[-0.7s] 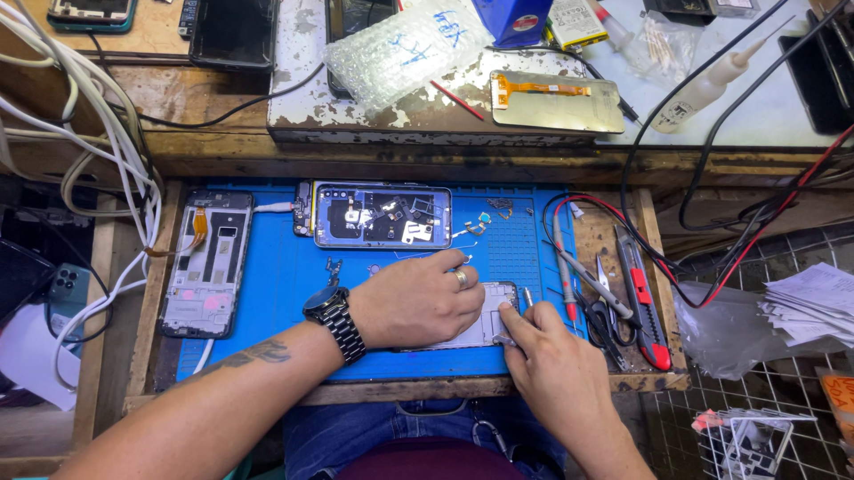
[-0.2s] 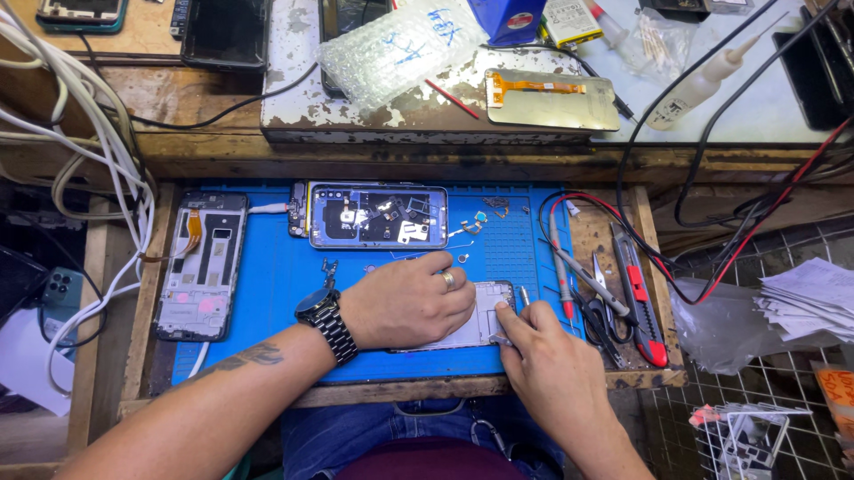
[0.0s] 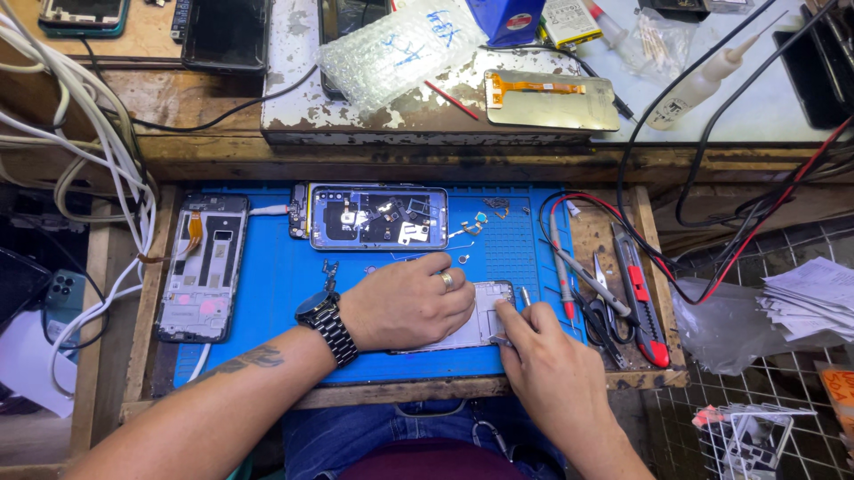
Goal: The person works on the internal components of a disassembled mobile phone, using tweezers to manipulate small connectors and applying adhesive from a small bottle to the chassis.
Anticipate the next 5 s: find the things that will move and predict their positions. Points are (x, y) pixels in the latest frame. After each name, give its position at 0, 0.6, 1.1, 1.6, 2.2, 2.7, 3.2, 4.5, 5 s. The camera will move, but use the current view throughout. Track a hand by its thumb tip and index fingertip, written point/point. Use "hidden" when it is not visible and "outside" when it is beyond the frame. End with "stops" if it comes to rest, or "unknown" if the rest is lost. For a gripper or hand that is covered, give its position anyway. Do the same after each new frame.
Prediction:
metal tweezers: (526, 297) (524, 295) (505, 321) (475, 305) (478, 302) (477, 304) stops
silver phone chassis: (458, 321) (455, 321) (451, 316) (445, 319) (439, 319) stops
left hand: (451, 317)/(455, 303) (453, 314)/(457, 298) (442, 327)/(434, 298) (420, 361)/(410, 302) (421, 360)/(401, 307) stops
right hand: (504, 345)/(498, 301) (497, 348)/(480, 301) (491, 323)/(494, 300) (466, 304)/(472, 300) (474, 303)/(476, 299) (475, 305)/(475, 300) (473, 306)/(474, 300) (470, 306)/(470, 301) (462, 308)/(469, 302)

